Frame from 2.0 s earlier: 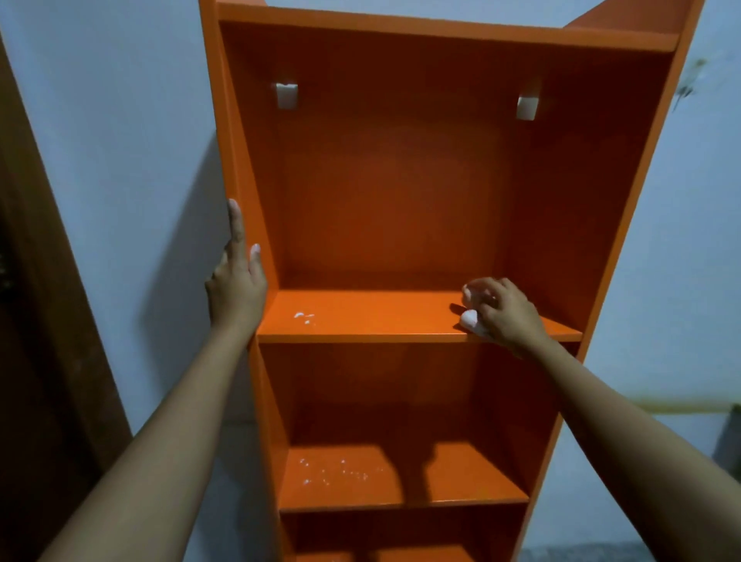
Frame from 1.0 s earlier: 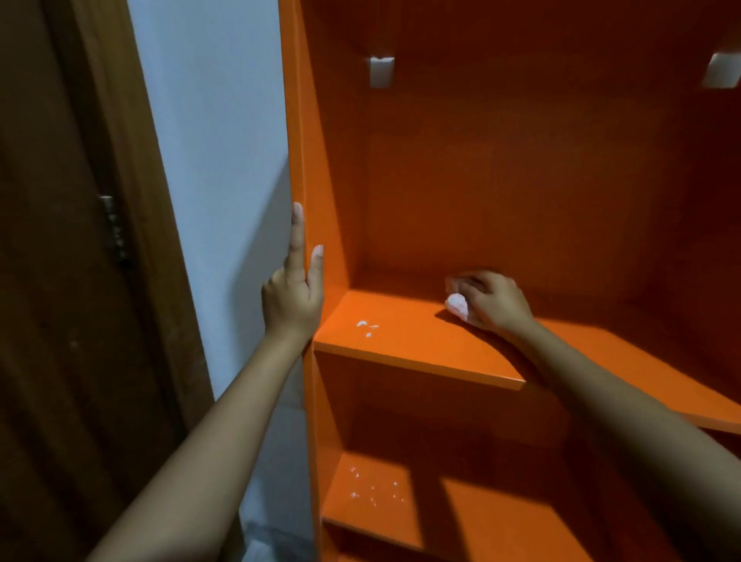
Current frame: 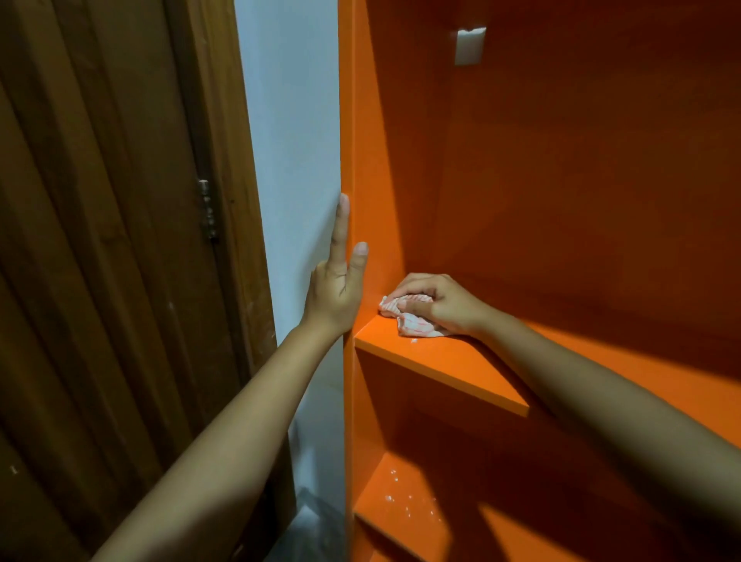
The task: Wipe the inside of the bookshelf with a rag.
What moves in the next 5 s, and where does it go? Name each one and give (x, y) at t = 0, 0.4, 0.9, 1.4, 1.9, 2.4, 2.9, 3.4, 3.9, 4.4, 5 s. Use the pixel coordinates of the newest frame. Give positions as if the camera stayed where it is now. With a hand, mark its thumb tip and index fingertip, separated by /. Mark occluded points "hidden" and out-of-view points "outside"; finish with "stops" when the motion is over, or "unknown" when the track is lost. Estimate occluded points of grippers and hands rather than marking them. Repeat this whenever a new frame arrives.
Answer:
pink and white rag: (411, 319) (393, 341) (471, 359) (437, 392) (432, 519) outside (481, 517) (427, 533) outside outside outside
left hand: (378, 257)/(354, 209) (368, 248)/(341, 196) (366, 251)/(338, 195) (365, 255)/(338, 197) (359, 394)/(343, 352) (356, 437)/(337, 408) (358, 447)/(340, 419) (360, 443)/(341, 427) (384, 511)/(397, 490) (479, 538)/(480, 537) (464, 535)/(466, 529)
right hand: (399, 305)/(387, 305) (376, 326)/(363, 324) (453, 324)/(438, 319) (420, 357)/(408, 356) (438, 497)/(426, 484) outside (492, 500)/(487, 488) (425, 513)/(413, 511) outside outside outside

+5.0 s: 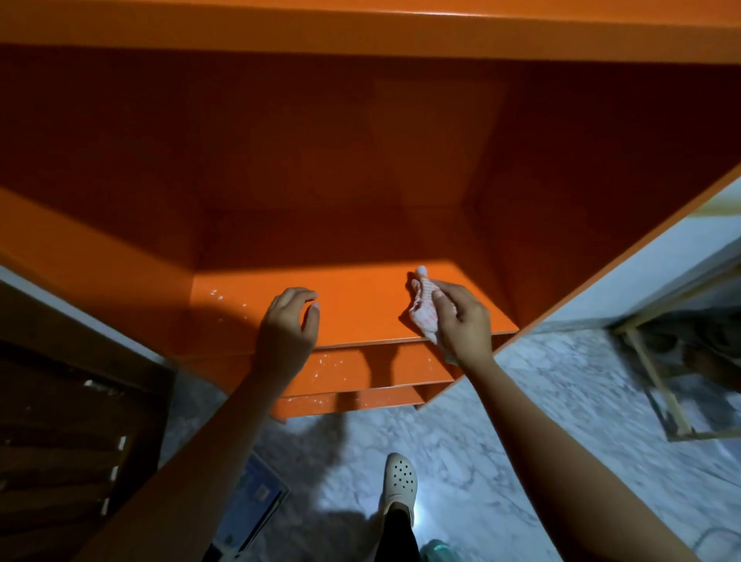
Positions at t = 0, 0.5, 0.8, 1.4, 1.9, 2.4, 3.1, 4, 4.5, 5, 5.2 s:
pink and white rag: (425, 308) (329, 325) (289, 324) (247, 274) (220, 332) (265, 374) (329, 400) (273, 362) (292, 378) (397, 371) (418, 360)
left hand: (312, 306)/(314, 300) (258, 334)/(262, 325) (189, 345)/(175, 325) (129, 324)/(47, 304) (130, 327)/(66, 312) (121, 327)/(66, 297) (130, 334)/(65, 300) (233, 385)/(207, 378) (236, 395)/(209, 389) (331, 386)/(322, 375) (331, 385)/(321, 375)
right hand: (439, 294)/(427, 284) (335, 305)/(323, 302) (288, 302)/(273, 300) (226, 248)/(216, 256) (182, 330)/(194, 331) (231, 361)/(234, 376) (326, 377)/(318, 378) (271, 347)/(262, 343) (290, 365)/(280, 364) (403, 361)/(395, 354) (425, 351)/(416, 345)

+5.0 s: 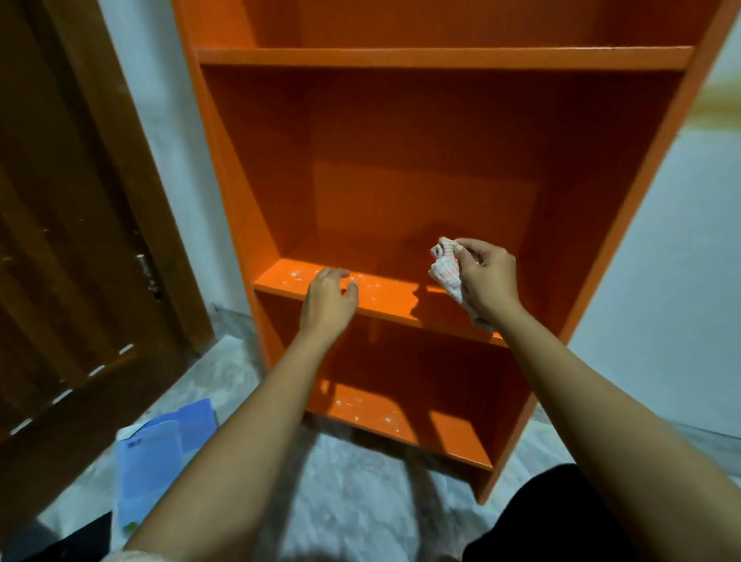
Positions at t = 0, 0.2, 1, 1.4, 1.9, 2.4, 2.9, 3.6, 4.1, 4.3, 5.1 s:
pink and white rag: (449, 272) (488, 285) (421, 303) (353, 292) (450, 295) (447, 327) (384, 313) (301, 295) (454, 290) (433, 288) (306, 262)
left hand: (350, 282)/(345, 274) (352, 288)/(344, 280) (329, 290)/(319, 283) (316, 291)/(315, 287) (331, 295)/(330, 291) (345, 297)/(342, 297) (334, 292)/(333, 294) (242, 228)/(215, 194) (239, 233)/(212, 198) (238, 233)/(211, 198) (240, 235)/(215, 206)
right hand: (460, 246)/(451, 241) (501, 263)/(488, 260) (438, 284)/(432, 284) (368, 272)/(361, 273) (467, 274)/(462, 270) (441, 336)/(443, 304) (378, 323)/(379, 291) (304, 300)/(290, 279) (454, 279)/(456, 268) (434, 280)/(435, 267) (298, 252)/(287, 249)

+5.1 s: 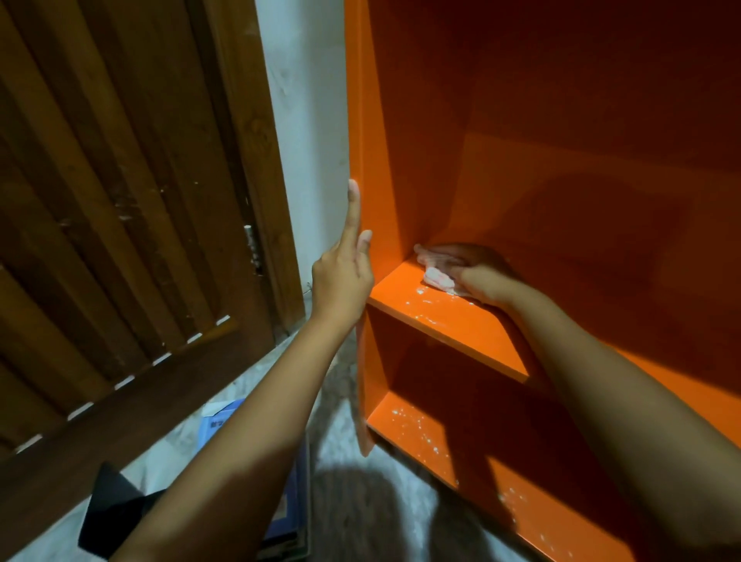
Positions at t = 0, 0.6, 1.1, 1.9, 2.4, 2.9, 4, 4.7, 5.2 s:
pink and white rag: (440, 276) (440, 340) (429, 319) (414, 290) (394, 319) (466, 360) (622, 550) (545, 523) (447, 449)
right hand: (432, 260)/(417, 253) (433, 325)/(415, 320) unknown

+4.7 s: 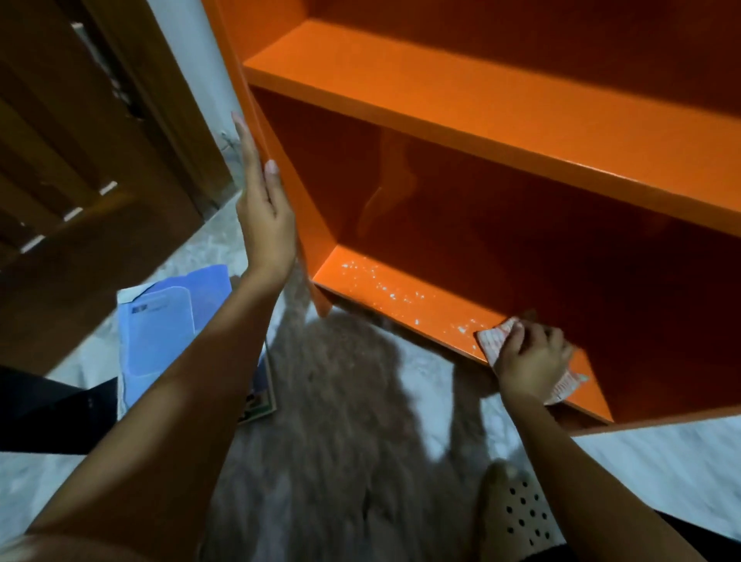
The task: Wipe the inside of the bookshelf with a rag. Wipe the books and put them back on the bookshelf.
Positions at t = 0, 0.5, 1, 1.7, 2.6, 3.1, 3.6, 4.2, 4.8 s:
pink and white rag: (505, 345) (405, 294) (365, 265) (337, 269) (317, 295) (369, 315) (436, 356) (294, 342) (238, 346)
blue paperback textbook: (174, 330) (174, 330) (174, 330) (174, 330) (174, 330) (174, 330) (174, 330) (174, 330) (185, 352)
left hand: (273, 160)/(234, 120) (278, 180)/(241, 147) (283, 184)/(247, 146) (283, 184)/(251, 141) (282, 185)/(249, 143) (281, 186)/(246, 143) (296, 202)/(241, 138) (170, 325)/(179, 309) (131, 355)/(122, 349)
right hand: (522, 330)/(523, 336) (402, 287)/(406, 275) (362, 256)/(362, 248) (333, 270)/(330, 266) (307, 287)/(315, 288) (362, 312)/(355, 322) (432, 352)/(422, 352) (282, 326)/(285, 336) (224, 321)/(227, 336)

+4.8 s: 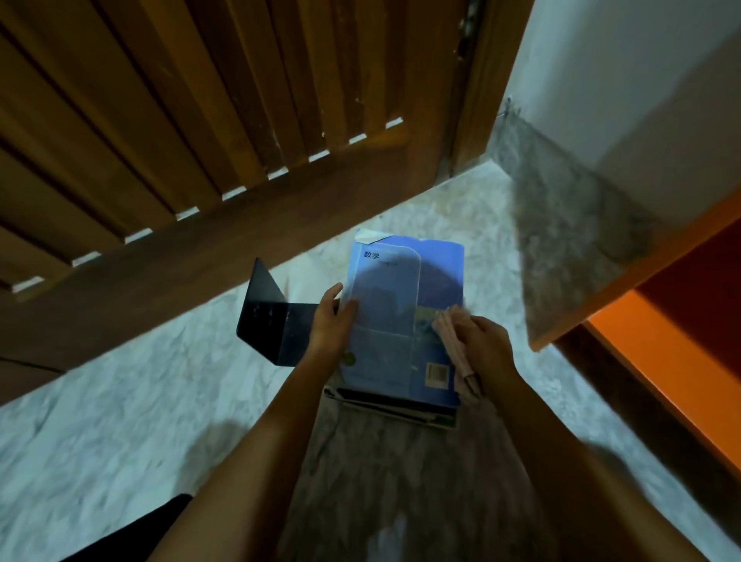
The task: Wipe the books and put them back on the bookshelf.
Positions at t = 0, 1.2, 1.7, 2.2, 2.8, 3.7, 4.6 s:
pink and white rag: (456, 345) outside outside outside outside outside hidden
right hand: (454, 312)/(447, 328) outside outside unknown

